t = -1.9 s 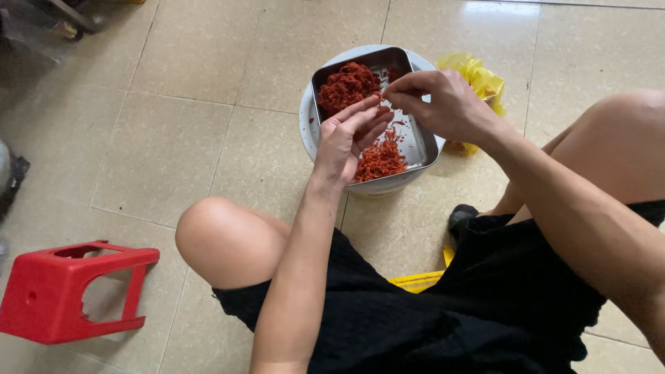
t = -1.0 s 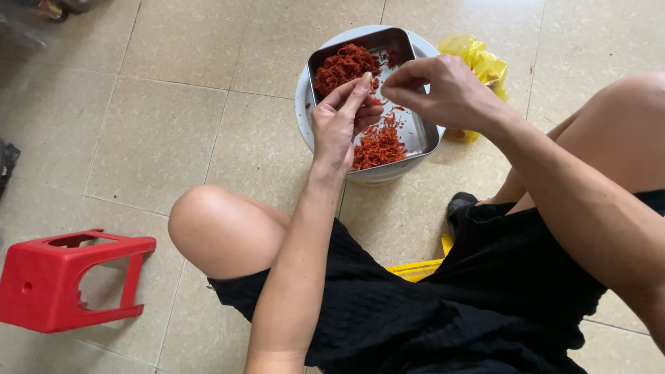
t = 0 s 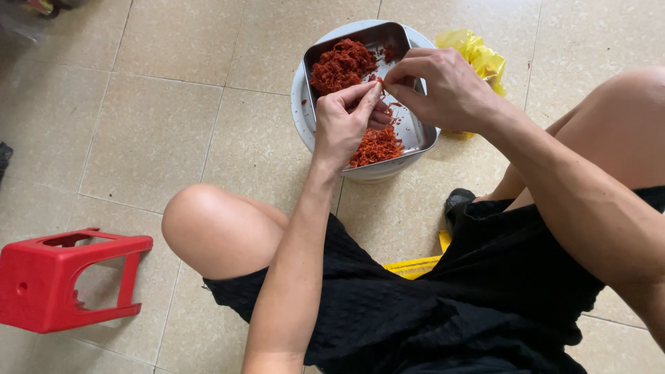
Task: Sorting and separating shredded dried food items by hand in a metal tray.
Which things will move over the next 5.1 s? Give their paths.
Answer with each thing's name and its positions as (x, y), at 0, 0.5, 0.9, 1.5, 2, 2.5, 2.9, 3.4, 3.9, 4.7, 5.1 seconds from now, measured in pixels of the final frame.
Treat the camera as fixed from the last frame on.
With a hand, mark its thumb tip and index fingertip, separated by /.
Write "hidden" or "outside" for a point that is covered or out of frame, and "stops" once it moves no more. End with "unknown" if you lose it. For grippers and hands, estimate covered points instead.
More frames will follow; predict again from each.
small bunch of red dried shreds: (378, 83) (367, 87) (374, 108) (349, 106) (365, 83) (375, 86) (374, 81) (375, 82) (377, 85) (375, 108) (373, 96)
left hand: (381, 94)/(382, 82) (366, 90)/(367, 88) (375, 109)/(371, 113) (319, 77)/(348, 73) (354, 81)/(361, 82) (371, 88)/(376, 84) (371, 87)/(373, 82) (379, 91)/(374, 80) (374, 95)/(375, 83) (371, 103)/(381, 103) (366, 91)/(370, 84)
right hand: (395, 89)/(387, 86) (394, 82)/(388, 79) (398, 106)/(398, 97) (369, 114)/(357, 105) (392, 87)/(383, 64) (388, 92)/(376, 57) (389, 89)/(382, 75) (391, 83)/(384, 78) (390, 86)/(387, 88) (392, 108)/(385, 106) (389, 92)/(381, 90)

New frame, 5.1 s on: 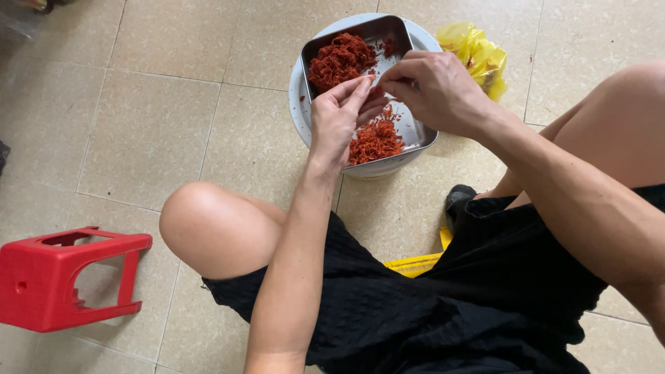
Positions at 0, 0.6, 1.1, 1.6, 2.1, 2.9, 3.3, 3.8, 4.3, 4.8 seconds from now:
small bunch of red dried shreds: (375, 90) (375, 83) (380, 82) (381, 81) (380, 79) (383, 84) (381, 88) (384, 95) (386, 86) (382, 77)
left hand: (368, 86)/(371, 78) (368, 89)/(370, 76) (377, 93)/(379, 78) (380, 93)/(381, 80) (376, 91)/(379, 82) (380, 95)/(380, 86) (378, 98)/(379, 89) (382, 100)/(385, 96) (379, 87)/(386, 86) (376, 86)/(383, 82)
right hand: (391, 87)/(382, 84) (402, 80)/(387, 65) (391, 84)/(386, 80) (393, 80)/(392, 78) (397, 70)/(393, 68) (401, 59)/(403, 59) (402, 76)/(401, 72) (407, 53)/(409, 51) (397, 77)/(399, 72) (398, 79)/(393, 73)

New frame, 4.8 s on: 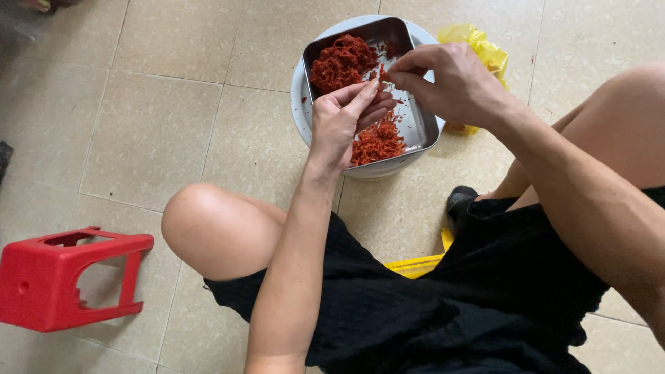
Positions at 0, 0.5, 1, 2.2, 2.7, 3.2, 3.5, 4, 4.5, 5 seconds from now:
small bunch of red dried shreds: (380, 79) (376, 78) (374, 80) (374, 108) (375, 115) (369, 101) (374, 97) (378, 91) (375, 90) (371, 108)
left hand: (374, 88)/(381, 84) (369, 88)/(376, 82) (367, 85)/(374, 83) (373, 117)/(373, 104) (370, 122)/(379, 118) (362, 102)/(368, 88) (376, 106)/(374, 86) (375, 98)/(377, 89) (373, 95)/(375, 87) (364, 108)/(375, 105)
right hand: (397, 81)/(391, 75) (392, 80)/(389, 71) (408, 70)/(399, 62) (415, 101)/(402, 92) (410, 104)/(394, 101) (400, 105)/(387, 98) (384, 102)/(380, 97) (391, 92)/(384, 88) (390, 86)/(388, 82) (402, 90)/(391, 86)

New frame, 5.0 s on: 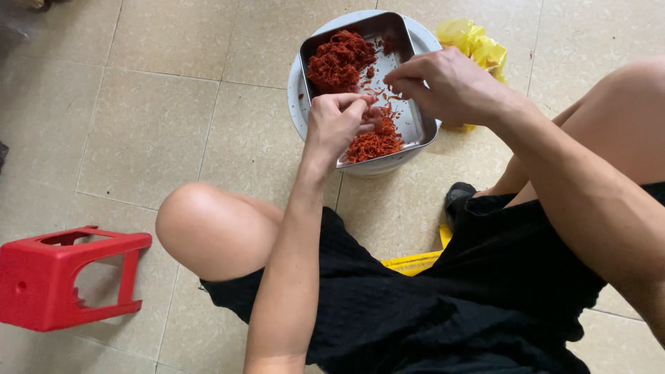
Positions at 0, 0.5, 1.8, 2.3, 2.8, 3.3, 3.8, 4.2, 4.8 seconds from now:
small bunch of red dried shreds: (370, 105) (374, 104) (379, 81) (376, 78) (362, 88) (376, 96) (367, 115) (361, 116) (356, 112)
left hand: (363, 104)/(374, 101) (365, 96)/(377, 101) (365, 94)/(370, 77) (375, 92)/(377, 80) (357, 90)/(361, 85) (371, 98)/(376, 94) (367, 115)/(369, 114) (322, 68)/(364, 72) (316, 68)/(359, 61)
right hand: (401, 86)/(390, 82) (390, 104)/(381, 98) (393, 80)/(389, 74) (391, 84)/(385, 76) (393, 92)/(394, 85) (390, 85)/(387, 78) (405, 95)/(391, 91) (376, 115)/(365, 98) (373, 122)/(362, 115)

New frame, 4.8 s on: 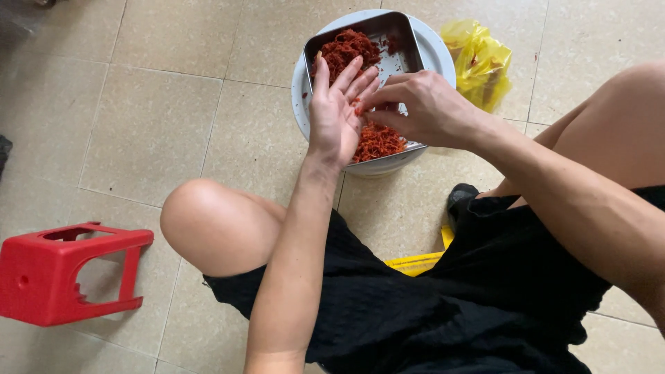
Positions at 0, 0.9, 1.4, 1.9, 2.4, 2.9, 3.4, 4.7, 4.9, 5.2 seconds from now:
left hand: (319, 64)/(362, 58) (344, 124)/(350, 114) (362, 130)/(370, 125) (352, 120)/(358, 107) (348, 121)/(349, 95) (359, 99)/(352, 76) (343, 96)/(334, 72) (360, 66)/(377, 74) (371, 68)/(382, 76) (349, 65)/(360, 70)
right hand: (376, 119)/(365, 112) (398, 109)/(392, 113) (380, 88)/(368, 85) (391, 123)/(380, 132) (353, 95)/(365, 78) (357, 90)/(363, 74) (372, 78)/(373, 68) (377, 64)/(384, 65) (382, 62)/(388, 65) (393, 40)/(395, 43)

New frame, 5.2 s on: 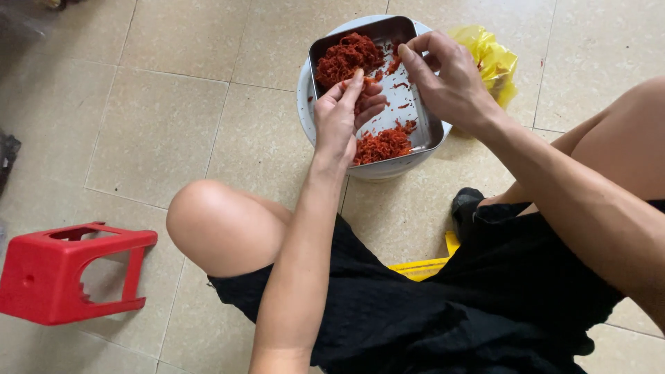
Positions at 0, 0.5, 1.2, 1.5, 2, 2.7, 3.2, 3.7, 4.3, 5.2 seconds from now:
clump of red dried shreds: (364, 89) (381, 90) (368, 96) (367, 97) (364, 98) (376, 90) (370, 87) (380, 83) stops
left hand: (358, 77)/(368, 82) (382, 88)/(389, 83) (368, 83)/(375, 78) (366, 83)/(376, 77) (362, 80)/(371, 76) (372, 81)/(380, 81) (367, 81)/(370, 78) (380, 86)/(384, 79) (376, 88)/(381, 85) (378, 87)/(384, 85)
right hand: (402, 55)/(404, 58) (395, 62)/(400, 69) (405, 68)/(403, 61) (402, 70)/(398, 67) (400, 79)/(397, 77) (398, 79)/(395, 73) (410, 68)/(405, 63) (397, 82)/(393, 76) (409, 73)/(402, 68) (400, 87)/(396, 76)

